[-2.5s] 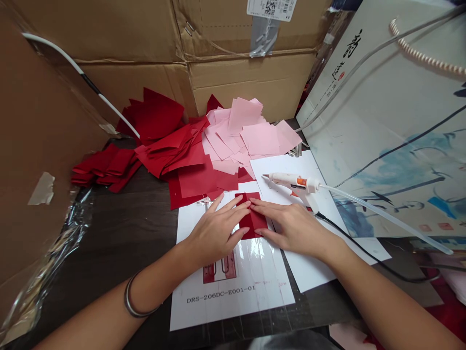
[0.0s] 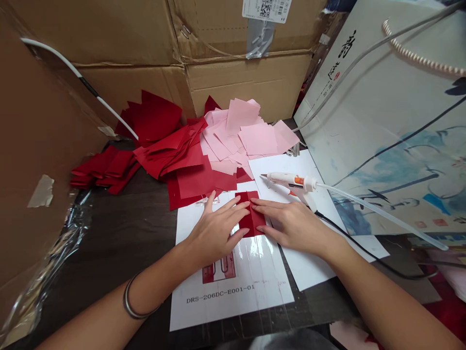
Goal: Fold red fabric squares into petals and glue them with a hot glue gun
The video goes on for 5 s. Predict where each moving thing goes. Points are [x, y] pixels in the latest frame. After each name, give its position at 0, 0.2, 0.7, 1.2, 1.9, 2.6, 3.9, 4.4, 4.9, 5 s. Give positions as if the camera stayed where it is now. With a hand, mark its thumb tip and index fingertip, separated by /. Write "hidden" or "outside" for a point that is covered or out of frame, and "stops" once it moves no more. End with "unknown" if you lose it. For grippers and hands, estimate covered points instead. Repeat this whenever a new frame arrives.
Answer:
left hand: [247, 229]/[251, 214] [246, 229]/[251, 214] [245, 228]/[250, 214] [246, 229]/[250, 213] [249, 231]/[249, 209] [248, 228]/[250, 206] [253, 241]/[250, 207] [246, 231]/[248, 219] [238, 218]/[246, 205] [237, 217]/[245, 202]
right hand: [262, 225]/[251, 207] [262, 225]/[251, 207] [262, 225]/[252, 205] [263, 225]/[252, 205] [263, 222]/[252, 217] [260, 237]/[245, 226] [262, 234]/[241, 229] stops

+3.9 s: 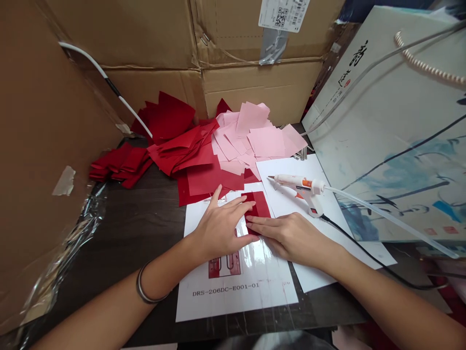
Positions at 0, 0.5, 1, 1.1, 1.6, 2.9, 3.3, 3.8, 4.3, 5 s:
white hot glue gun: [302, 186] [302, 186] [302, 186] [302, 186] [302, 186] [302, 184] [302, 190] [294, 189] stops
left hand: [259, 239]/[256, 206] [253, 229]/[255, 217] [245, 216]/[253, 204] [244, 215]/[252, 201] [246, 212]/[252, 187] [256, 227]/[256, 213] [255, 229]/[255, 212] [255, 228]/[256, 210] stops
right hand: [267, 233]/[247, 227] [266, 233]/[248, 228] [265, 235]/[247, 227] [266, 235]/[247, 227] [267, 235]/[247, 227] [298, 200]/[305, 195] [301, 201]/[304, 210] [293, 198]/[299, 207] [292, 198]/[298, 205] [291, 200]/[302, 210]

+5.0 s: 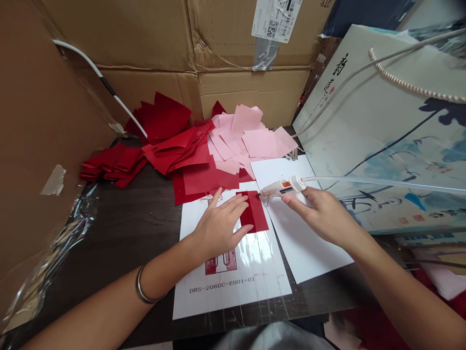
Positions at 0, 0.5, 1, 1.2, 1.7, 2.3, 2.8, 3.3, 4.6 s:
white hot glue gun: [286, 187] [292, 195] [304, 218] [304, 218] [303, 216] [300, 212] [293, 204] [295, 199] [295, 182]
right hand: [284, 196]/[294, 206] [289, 204]/[297, 213] [305, 228]/[312, 239] [305, 228]/[308, 236] [303, 226]/[313, 239] [300, 221]/[323, 237] [291, 215]/[293, 218] [292, 208]/[293, 210] [272, 198]/[265, 213]

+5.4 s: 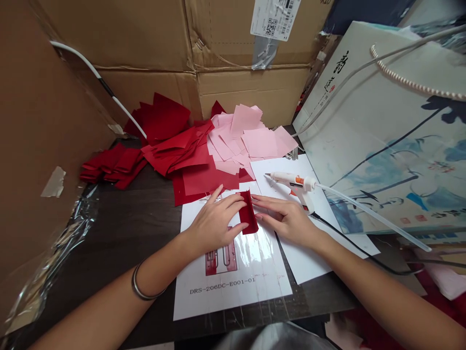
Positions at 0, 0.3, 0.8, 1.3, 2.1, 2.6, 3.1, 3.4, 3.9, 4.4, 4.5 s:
left hand: [247, 224]/[248, 207] [242, 221]/[243, 209] [240, 220]/[241, 208] [240, 220]/[246, 203] [242, 219]/[246, 205] [240, 216]/[247, 201] [238, 213]/[247, 200] [239, 214]/[248, 200] [237, 198]/[233, 185] [244, 211]/[250, 207] [244, 212]/[251, 209]
right hand: [259, 217]/[249, 202] [255, 220]/[244, 204] [251, 222]/[242, 205] [250, 222]/[241, 207] [251, 247]/[244, 231] [252, 247]/[245, 232] [254, 250]/[244, 233] [252, 214]/[255, 217] [248, 210]/[253, 215] [238, 228]/[246, 241] [239, 228]/[244, 236]

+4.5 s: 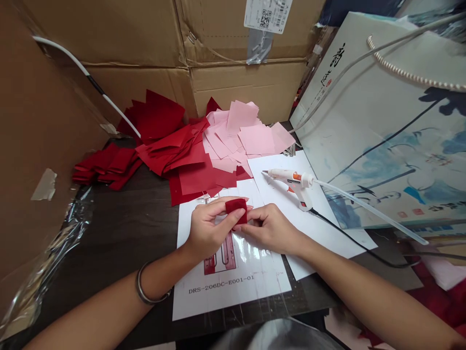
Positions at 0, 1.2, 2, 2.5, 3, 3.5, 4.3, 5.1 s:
right hand: [236, 226]/[242, 235] [259, 213]/[255, 211] [259, 213]/[256, 214] [258, 215]/[257, 215] [258, 215]/[256, 210] [264, 212]/[258, 209] [262, 212]/[253, 206] [262, 213]/[251, 210]

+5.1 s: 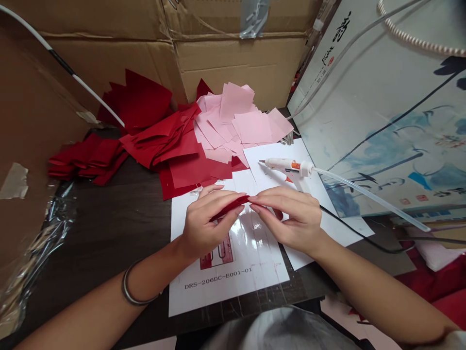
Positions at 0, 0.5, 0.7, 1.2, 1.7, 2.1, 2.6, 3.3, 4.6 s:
folded red fabric square: [232, 205] [233, 206] [232, 205] [232, 205] [232, 205] [235, 209] [236, 210] [236, 209] [241, 189]
left hand: [242, 208]/[248, 201] [242, 208]/[249, 202] [242, 208]/[248, 203] [242, 208]/[249, 202] [243, 208]/[249, 203] [242, 210]/[250, 206] [243, 208]/[249, 208] [243, 209]/[249, 208] [240, 203]/[244, 183]
right hand: [258, 205]/[246, 203] [259, 204]/[256, 201] [262, 203]/[256, 204] [260, 205]/[252, 205] [260, 204]/[252, 207] [257, 209]/[254, 209] [258, 207]/[255, 207] [260, 206]/[257, 207] [253, 195]/[252, 198]

